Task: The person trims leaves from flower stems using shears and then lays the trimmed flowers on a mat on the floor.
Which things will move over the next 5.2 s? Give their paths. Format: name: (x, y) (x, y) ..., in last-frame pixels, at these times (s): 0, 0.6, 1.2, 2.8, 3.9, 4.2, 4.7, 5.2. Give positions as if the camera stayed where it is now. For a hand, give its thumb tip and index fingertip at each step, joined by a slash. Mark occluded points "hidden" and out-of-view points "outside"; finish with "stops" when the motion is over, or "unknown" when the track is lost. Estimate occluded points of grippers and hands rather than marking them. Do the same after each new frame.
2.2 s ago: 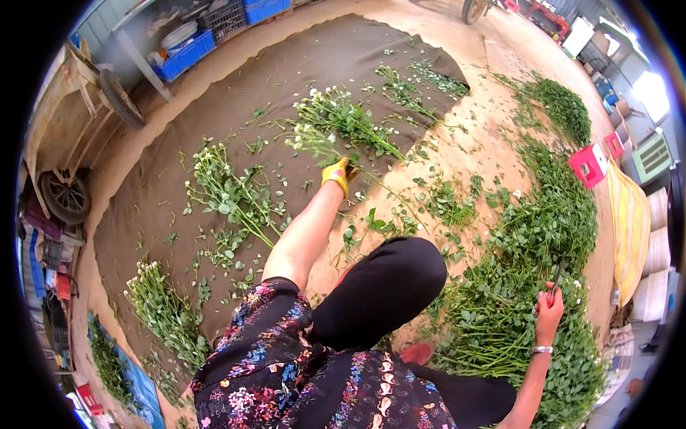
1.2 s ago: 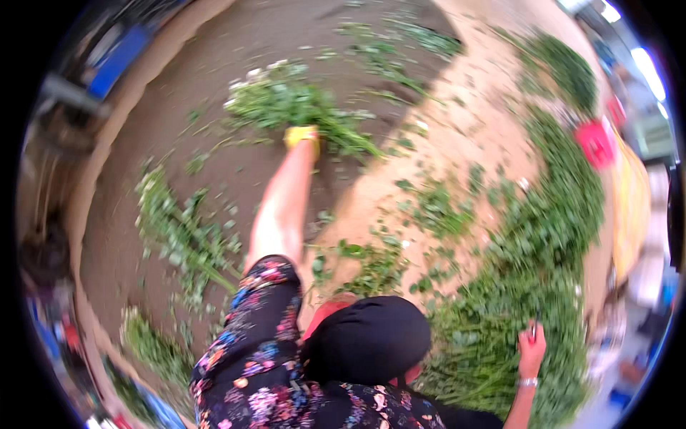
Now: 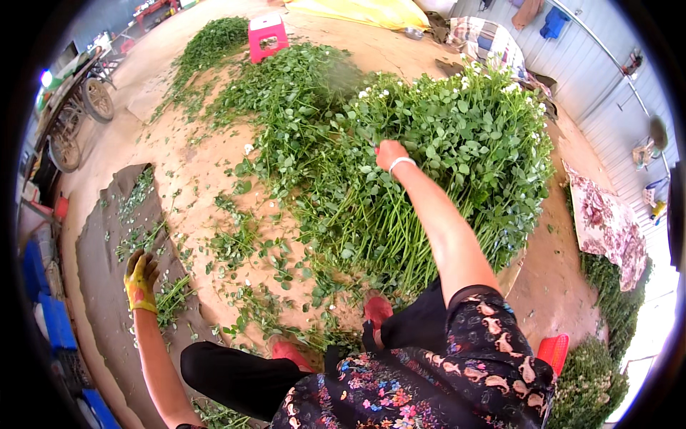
red-handled shears: (376, 148) (412, 125) (316, 189) (239, 245) (244, 241) (261, 206) (195, 180) (199, 173)
long leafy white flower stem: hidden (396, 141) (270, 152) (189, 204) (194, 190) (183, 192) (192, 188) (194, 187)
left hand: (141, 257)/(141, 250) (233, 235)/(234, 225) (226, 209)/(230, 199) (194, 217)/(191, 205) (195, 208)/(193, 198) (184, 208)/(183, 198) (196, 201)/(193, 191) (201, 203)/(198, 192)
right hand: (377, 153)/(380, 153) (395, 130)/(395, 126) (296, 228)/(296, 195) (245, 259)/(245, 241) (247, 249)/(242, 233) (254, 223)/(259, 207) (189, 197)/(200, 183) (192, 190)/(210, 183)

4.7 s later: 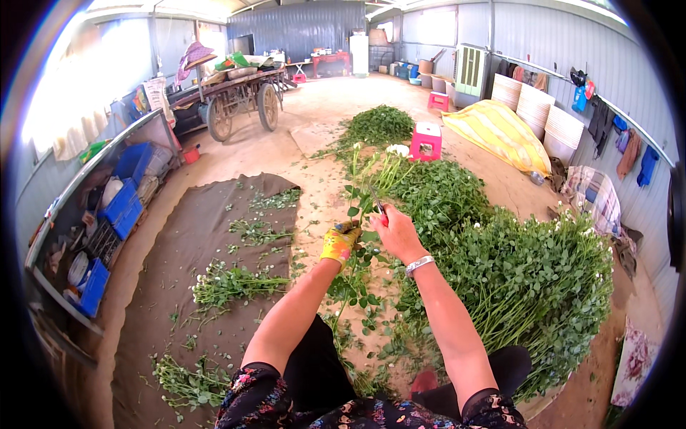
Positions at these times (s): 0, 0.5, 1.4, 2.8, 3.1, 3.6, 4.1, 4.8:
red-handled shears: (382, 212) (383, 211) (386, 204) (416, 223) (416, 223) (440, 219) (446, 235) (449, 209)
long leafy white flower stem: (360, 220) (361, 220) (361, 220) (357, 222) (356, 221) (338, 216) (333, 214) (341, 220)
left hand: (359, 229)/(358, 222) (361, 232)/(360, 225) (357, 234)/(357, 226) (352, 226)/(353, 218) (351, 228)/(352, 218) (338, 220)/(340, 210) (337, 214)/(333, 211) (341, 223)/(340, 216)
right hand: (374, 218)/(382, 216) (374, 217)/(384, 221) (379, 213)/(389, 221) (411, 223)/(410, 233) (411, 223)/(412, 234) (445, 228)/(452, 230) (451, 248)/(458, 242) (445, 222)/(450, 218)

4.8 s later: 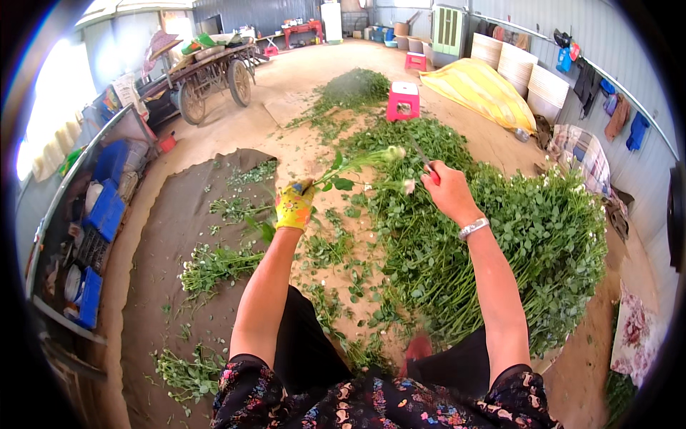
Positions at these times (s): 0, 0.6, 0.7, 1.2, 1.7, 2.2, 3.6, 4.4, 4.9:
red-handled shears: (427, 164) (380, 155) (378, 151) (372, 149) (366, 145) (371, 153) (386, 148) (376, 223) (343, 241)
long leafy white flower stem: (313, 184) (337, 187) (342, 188) (348, 188) (344, 191) (343, 191) (351, 191) (281, 195) (252, 233)
left hand: (313, 188)/(312, 181) (334, 189)/(334, 184) (340, 190)/(339, 185) (347, 192)/(346, 188) (342, 191)/(341, 186) (340, 190)/(341, 185) (346, 195)/(347, 190) (261, 186)/(260, 187) (253, 241)/(258, 237)
right hand: (423, 178)/(429, 173) (384, 166)/(390, 159) (381, 161)/(388, 154) (370, 159)/(381, 158) (375, 154)/(383, 148) (373, 165)/(381, 160) (391, 158)/(399, 157) (375, 232)/(378, 224) (342, 260)/(339, 253)

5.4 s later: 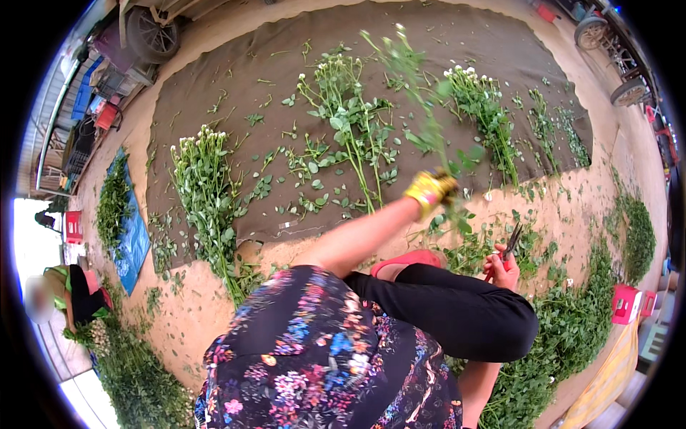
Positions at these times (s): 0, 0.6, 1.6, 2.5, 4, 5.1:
red-handled shears: (508, 249) (546, 326) (513, 377) (511, 372) (514, 371) (525, 397)
long leafy white flower stem: (431, 123) (350, 118) (366, 130) (372, 131) (372, 131) hidden
left hand: (454, 181)/(453, 180) (375, 150)/(374, 148) (379, 152)/(371, 144) (380, 173)/(369, 176) (393, 163)/(371, 158) (429, 147)/(421, 147)
right hand: (496, 254)/(497, 245) (536, 333)/(538, 327) (507, 373)/(508, 372) (509, 365)/(512, 362) (518, 353)/(517, 353) (518, 400)/(517, 399)

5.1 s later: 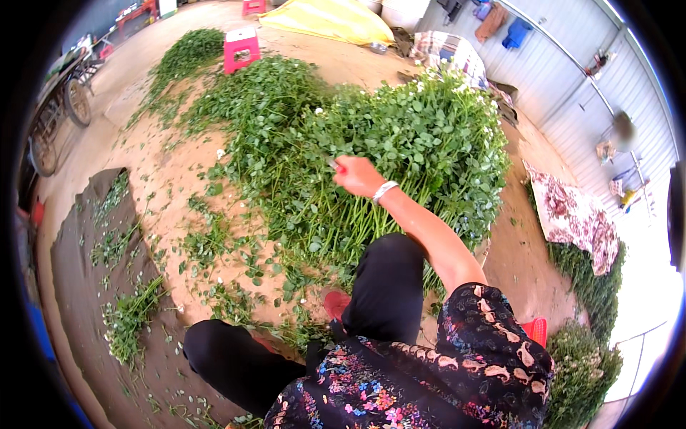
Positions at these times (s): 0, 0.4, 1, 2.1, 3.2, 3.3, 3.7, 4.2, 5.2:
red-handled shears: (336, 165) (450, 136) (488, 110) (230, 154) (252, 138) (254, 133) (246, 146) (252, 148) (298, 165)
leafy stem with white blooms: hidden (450, 122) (474, 134) (192, 190) (219, 200) (218, 199) (215, 202) (216, 204) (159, 356)
left hand: (177, 368)/(182, 373) (176, 345)/(176, 351) (111, 262)/(107, 254) (198, 192)/(202, 185) (222, 205)/(226, 200) (221, 205)/(225, 201) (218, 201)/(221, 203) (218, 203)/(220, 201) (155, 357)/(159, 361)
right hand: (342, 174)/(344, 173) (443, 143)/(448, 143) (471, 106)/(471, 104) (229, 169)/(227, 147) (251, 150)/(254, 138) (253, 147)/(257, 135) (261, 155)/(258, 140) (262, 154)/(266, 145) (303, 173)/(297, 161)

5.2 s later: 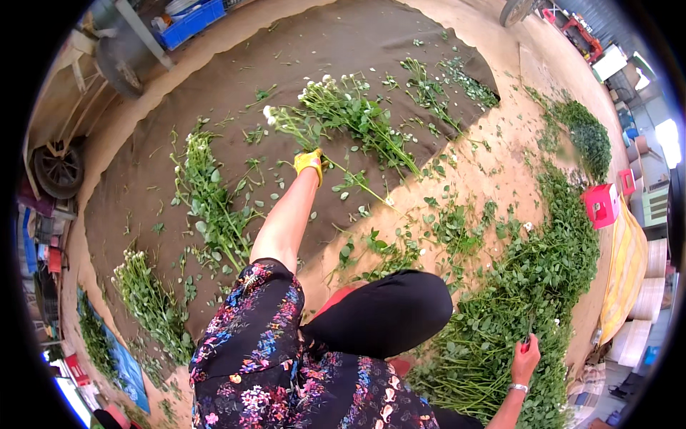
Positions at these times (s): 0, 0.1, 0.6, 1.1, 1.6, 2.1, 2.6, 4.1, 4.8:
red-handled shears: (527, 338) (523, 341) (509, 355) (515, 424) (531, 360) (533, 379) (538, 409) outside outside
leafy stem with white blooms: (322, 156) (334, 142) hidden hidden hidden hidden hidden hidden hidden
left hand: (320, 150)/(315, 155) (330, 132)/(322, 136) (340, 128)/(332, 129) (350, 115)/(349, 114) (305, 138)/(304, 132) (334, 107)/(336, 105) (417, 357)/(427, 348) outside/(353, 428) outside
right hand: (521, 343)/(530, 336) (516, 345)/(525, 337) (505, 357)/(515, 347) (508, 422)/(510, 423) (525, 367)/(522, 370) (529, 372)/(531, 371) (527, 407)/(531, 398) outside outside

